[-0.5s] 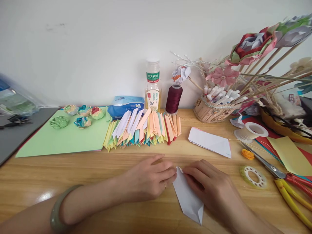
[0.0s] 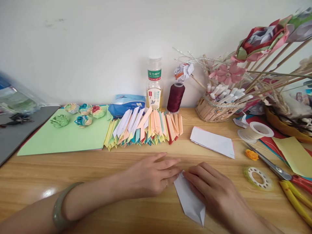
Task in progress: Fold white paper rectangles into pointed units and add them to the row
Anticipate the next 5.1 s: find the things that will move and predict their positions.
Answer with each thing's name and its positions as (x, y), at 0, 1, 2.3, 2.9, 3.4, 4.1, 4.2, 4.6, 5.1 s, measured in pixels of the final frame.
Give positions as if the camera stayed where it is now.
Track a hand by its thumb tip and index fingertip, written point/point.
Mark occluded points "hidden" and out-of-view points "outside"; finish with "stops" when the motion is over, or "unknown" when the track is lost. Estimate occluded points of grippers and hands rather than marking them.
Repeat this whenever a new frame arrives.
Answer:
white paper rectangle: (190, 198) (182, 175) (177, 167) stops
left hand: (173, 181)/(180, 176) (167, 177)/(168, 172) (166, 172)/(168, 177) (166, 172)/(167, 177) (165, 170)/(166, 175) (163, 169)/(165, 174) (163, 169)/(164, 174) (173, 174)/(167, 175) (164, 177)/(166, 176)
right hand: (190, 181)/(183, 180) (213, 172)/(204, 174) (193, 175)/(193, 176) (193, 172)/(193, 179) (192, 170)/(193, 177) (196, 171)/(190, 176) (197, 174)/(188, 176) (202, 184)/(188, 180) (203, 181)/(190, 181)

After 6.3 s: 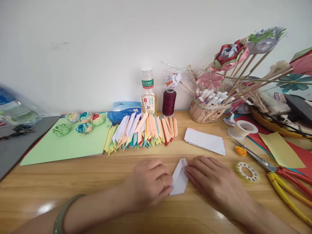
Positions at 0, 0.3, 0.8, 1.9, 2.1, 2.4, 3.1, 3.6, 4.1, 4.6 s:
white paper rectangle: (179, 178) (177, 173) (180, 172) (177, 166) (176, 165) stops
left hand: (173, 182)/(171, 181) (167, 173)/(170, 172) (170, 177)/(170, 176) (166, 169)/(167, 172) (168, 170)/(167, 172) (167, 167)/(167, 171) (164, 164)/(164, 168) (169, 164)/(172, 165) (165, 180)/(171, 167) (165, 180)/(172, 168)
right hand: (189, 172)/(185, 172) (188, 175)/(181, 173) (195, 173)/(186, 169) (190, 168)/(187, 170) (190, 167)/(186, 168) (190, 165)/(188, 170) (187, 162)/(188, 168) (187, 170)/(178, 164) (191, 201)/(179, 163) (196, 174)/(182, 156)

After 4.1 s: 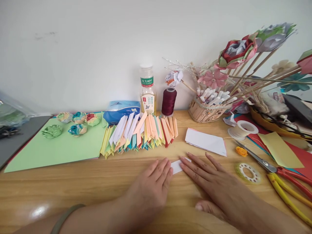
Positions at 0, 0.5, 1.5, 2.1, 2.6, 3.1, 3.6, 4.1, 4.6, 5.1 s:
white paper rectangle: (176, 166) (177, 166) (174, 168) (173, 168) (174, 167) (173, 172) (176, 175) (179, 180) (183, 167) (141, 125)
left hand: (167, 185)/(173, 170) (167, 185)/(173, 171) (165, 168)/(164, 173) (158, 167)/(159, 169) (160, 168)/(163, 169) (168, 172)/(168, 172) (172, 179)/(170, 182) (167, 178)/(165, 183) (155, 162)/(160, 170) (151, 143)/(142, 147)
right hand: (193, 205)/(181, 166) (199, 178)/(184, 159) (182, 163)/(180, 167) (184, 159)/(185, 163) (183, 163)/(182, 163) (178, 172)/(174, 173) (183, 181)/(181, 186) (198, 182)/(179, 178) (208, 169)/(203, 171) (207, 149)/(203, 147)

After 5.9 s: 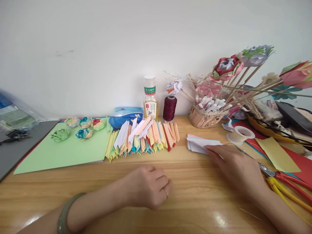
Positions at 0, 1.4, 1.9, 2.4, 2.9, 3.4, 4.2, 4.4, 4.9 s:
white paper rectangle: (205, 146) (177, 173) (176, 172) (177, 172) (175, 166) (172, 167) (172, 169) (172, 170) (176, 170)
left hand: (167, 185)/(165, 187) (162, 176)/(165, 177) (162, 172)/(164, 177) (169, 176)/(178, 174) (171, 178)/(177, 169) (168, 190)/(169, 180) (165, 207)/(160, 196) (163, 208)/(157, 198) (163, 176)/(168, 165)
right hand: (212, 149)/(207, 148) (193, 170)/(190, 165) (194, 167)/(193, 168) (193, 168)/(191, 168) (194, 185)/(181, 177) (196, 177)/(184, 167) (197, 174)/(185, 167) (198, 169)/(187, 163) (186, 170)/(184, 170)

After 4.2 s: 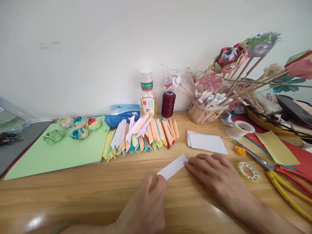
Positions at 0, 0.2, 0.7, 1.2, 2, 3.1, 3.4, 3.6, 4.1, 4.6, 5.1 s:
white paper rectangle: (173, 167) (173, 167) (176, 168) (175, 182) (187, 173) (188, 168) (187, 168) (187, 168) (187, 167) (187, 167) (188, 170)
left hand: (166, 205)/(161, 194) (164, 207)/(157, 197) (164, 175)/(168, 163) (170, 177)/(174, 175) (175, 187)/(172, 189) (172, 188)/(177, 187) (172, 187)/(175, 186) (173, 187)/(175, 187) (174, 187)/(176, 186) (176, 185)/(173, 187) (175, 187)/(173, 186)
right hand: (198, 172)/(185, 164) (199, 166)/(188, 160) (187, 168)/(185, 168) (190, 202)/(177, 195) (187, 186)/(182, 186) (185, 176)/(184, 182) (184, 178)/(183, 185) (183, 176)/(183, 183) (184, 177)/(183, 184) (184, 176)/(184, 183) (191, 185)/(179, 184)

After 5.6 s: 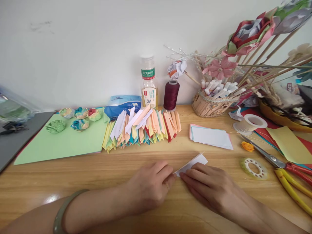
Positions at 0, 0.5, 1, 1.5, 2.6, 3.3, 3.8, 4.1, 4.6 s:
white paper rectangle: (191, 166) (191, 165) (184, 171) (194, 194) (192, 194) (193, 195) (193, 194) (194, 194) (187, 166)
left hand: (174, 180)/(172, 180) (174, 177)/(173, 176) (174, 180)/(174, 177) (173, 179)/(177, 175) (174, 176)/(180, 170) (175, 175)/(180, 171) (176, 175)/(180, 170) (175, 174)/(180, 171) (178, 184)/(180, 181)
right hand: (189, 181)/(183, 183) (192, 184)/(182, 183) (188, 187)/(182, 187) (190, 167)/(191, 172) (194, 175)/(183, 173) (197, 173)/(187, 172) (197, 172)/(185, 172) (205, 171)/(203, 185) (197, 172)/(190, 176)

